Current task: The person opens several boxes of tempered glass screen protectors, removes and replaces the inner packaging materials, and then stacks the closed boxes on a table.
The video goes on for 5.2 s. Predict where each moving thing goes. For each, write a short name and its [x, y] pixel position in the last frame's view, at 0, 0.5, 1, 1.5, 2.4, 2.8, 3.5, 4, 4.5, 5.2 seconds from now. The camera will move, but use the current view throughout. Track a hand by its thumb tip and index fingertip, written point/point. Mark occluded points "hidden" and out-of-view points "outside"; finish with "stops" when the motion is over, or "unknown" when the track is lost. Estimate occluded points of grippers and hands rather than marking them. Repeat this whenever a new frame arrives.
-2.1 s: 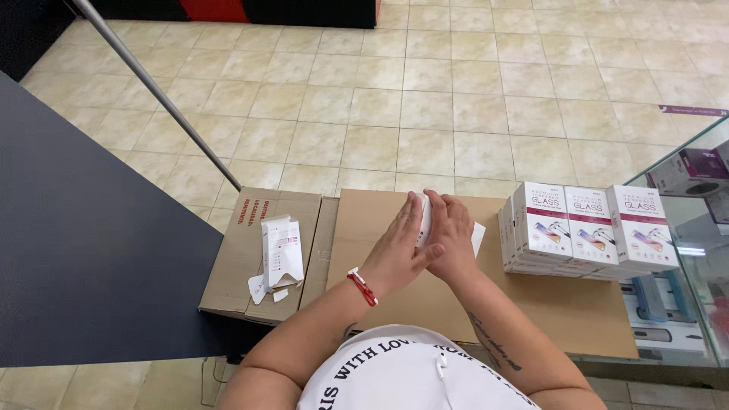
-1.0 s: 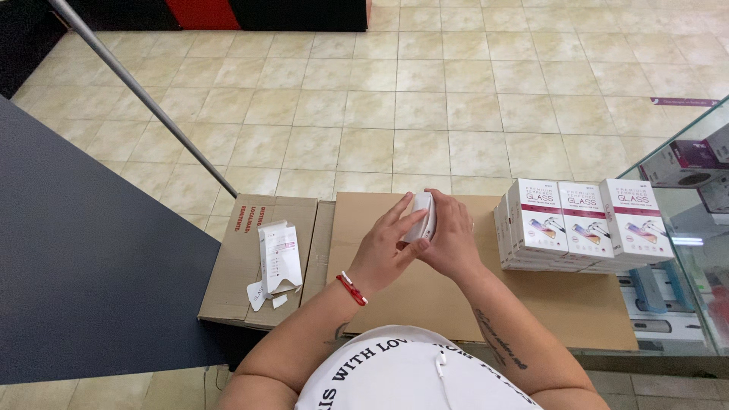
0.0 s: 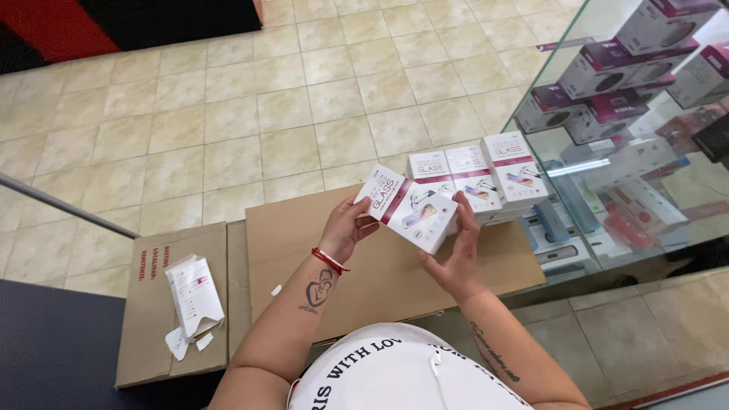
white and magenta tempered glass box: [407, 208] [461, 175] [477, 174] stops
white and magenta tempered glass box: [195, 296] [195, 296] [195, 296] [195, 296] [195, 296] [196, 292] [248, 258] [293, 243] [313, 237] [318, 241]
left hand: [369, 198]/[371, 195] [454, 181]/[429, 166] [471, 177]/[451, 164] [446, 180]/[439, 170] [217, 318]/[191, 312] [210, 313]/[177, 310] [235, 287]/[219, 257] [270, 245]/[257, 215] [293, 238]/[291, 215] [305, 230]/[297, 205]
right hand: [417, 250]/[461, 203] [468, 229]/[504, 195] [496, 208]/[505, 191] [497, 199]/[493, 184] [262, 308]/[258, 291] [218, 313]/[222, 295] [265, 253]/[267, 217] [320, 242]/[315, 211] [335, 244]/[331, 192] [340, 214]/[337, 203]

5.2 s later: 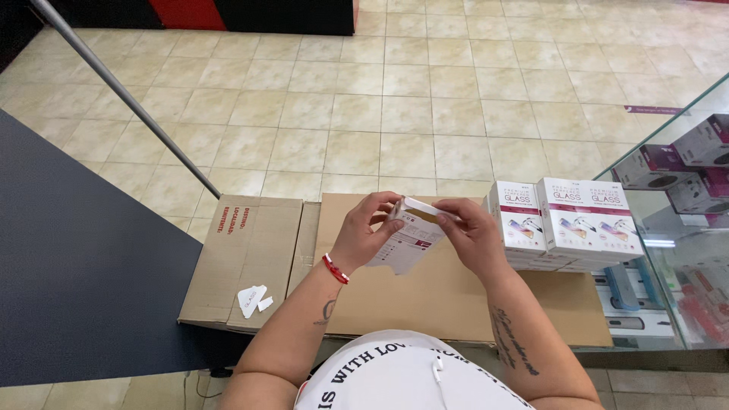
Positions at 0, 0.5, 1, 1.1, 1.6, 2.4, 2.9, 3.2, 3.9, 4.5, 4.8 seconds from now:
white and magenta tempered glass box: [410, 236] [406, 232] [408, 233] [407, 233] [400, 232] [400, 207] [426, 224] [427, 223] [419, 218] [428, 216] [438, 223]
left hand: [403, 222]/[402, 197] [403, 218]/[401, 202] [408, 219]/[404, 205] [409, 220]/[403, 204] [400, 213]/[395, 199] [363, 203]/[355, 178] [418, 242]/[419, 204] [413, 241]/[422, 207] [412, 234]/[398, 230] [432, 231]/[423, 219] [440, 242]/[443, 216]
right hand: [439, 216]/[437, 205] [434, 218]/[428, 200] [435, 215]/[424, 200] [435, 216]/[424, 202] [429, 227]/[409, 202] [429, 233]/[435, 210] [425, 240]/[436, 201] [440, 220]/[452, 199] [427, 230]/[429, 200] [434, 244]/[444, 203] [439, 240]/[461, 204]

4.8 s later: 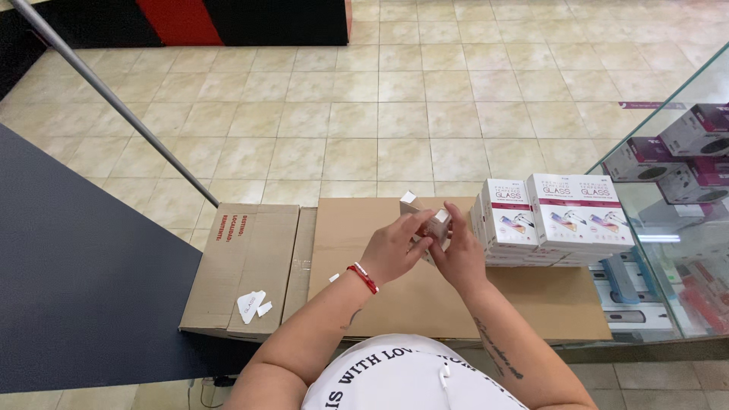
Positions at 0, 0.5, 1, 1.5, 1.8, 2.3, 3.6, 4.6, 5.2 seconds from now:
white and magenta tempered glass box: [427, 222] [437, 246] [443, 218] [500, 210] [517, 205] [527, 203] [519, 203] stops
left hand: [430, 240]/[431, 215] [420, 221]/[418, 214] [414, 203]/[398, 184] [480, 229]/[465, 210] [496, 217]/[482, 203] [506, 216]/[490, 204] [308, 229]/[332, 236] [302, 241]/[348, 224] [302, 240]/[348, 225]
right hand: [430, 240]/[449, 203] [448, 228]/[450, 210] [457, 238]/[465, 214] [544, 236]/[551, 219] [565, 237]/[572, 223] [560, 239]/[569, 225] [541, 234]/[509, 241] [550, 253]/[496, 226] [554, 254]/[501, 229]

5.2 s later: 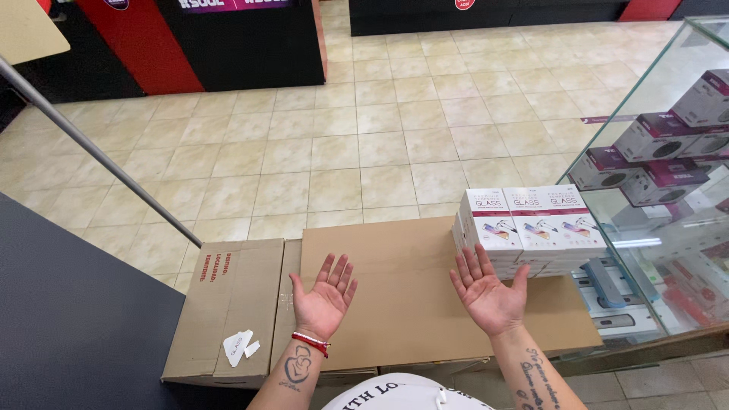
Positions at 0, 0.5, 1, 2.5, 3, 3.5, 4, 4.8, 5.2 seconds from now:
right hand: [532, 266]/[479, 245] [531, 272]/[480, 249] [528, 269]/[476, 248] [528, 275]/[477, 255] [527, 276]/[477, 256] [522, 275]/[473, 257] [517, 273]/[469, 257] stops

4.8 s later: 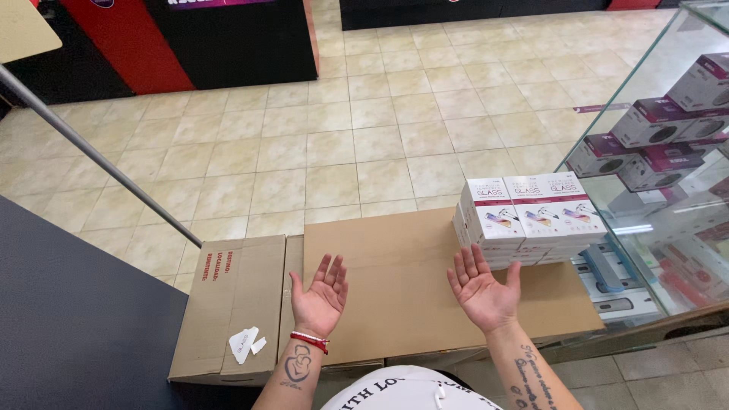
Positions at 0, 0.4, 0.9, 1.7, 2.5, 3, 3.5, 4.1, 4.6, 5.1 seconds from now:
white and magenta tempered glass box: [493, 207] [493, 207] [493, 207] [493, 207] [484, 207] [447, 220] [411, 259] [411, 249] [391, 245] [369, 239]
left hand: [291, 269]/[329, 255] [295, 268]/[332, 254] [320, 274]/[327, 274] [457, 258]/[462, 258] [469, 241]/[454, 237] [470, 260]/[438, 241] [413, 273]/[420, 253] [400, 260]/[396, 243] [380, 247]/[377, 233] [371, 249]/[370, 230]
right hand: [520, 259]/[474, 247] [522, 258]/[476, 245] [515, 264]/[489, 255] [516, 257]/[512, 237] [519, 261]/[515, 233] [483, 246]/[483, 234] [453, 270]/[447, 253] [427, 250]/[432, 246] [418, 236]/[424, 230] [429, 211]/[418, 210]

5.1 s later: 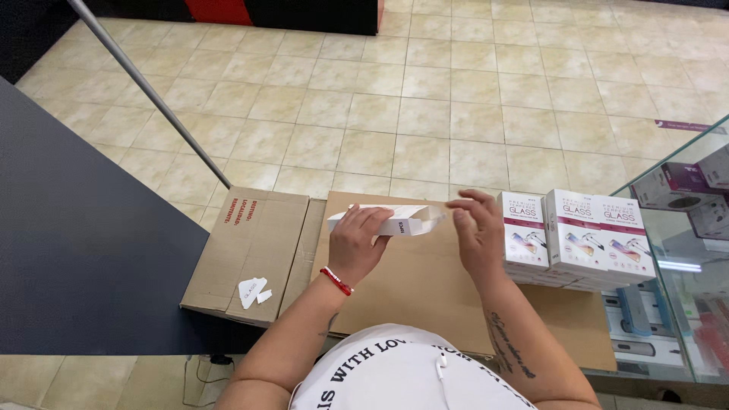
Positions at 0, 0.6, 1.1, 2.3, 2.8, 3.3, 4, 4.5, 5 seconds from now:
white and magenta tempered glass box: [390, 221] [395, 221] [375, 216] [310, 225] [292, 236] [284, 238] stops
left hand: [389, 232]/[392, 213] [393, 232]/[397, 216] [360, 212]/[364, 208] [301, 247]/[300, 244] outside outside outside/[264, 387] [336, 299]/[340, 294] [465, 285]/[471, 278]
right hand: [459, 209]/[449, 204] [401, 243]/[407, 236] [397, 246]/[400, 218] [325, 251]/[328, 241] [303, 254]/[302, 250] [290, 254]/[299, 252] [293, 253]/[293, 254] [356, 248]/[352, 242] [511, 276]/[506, 266]

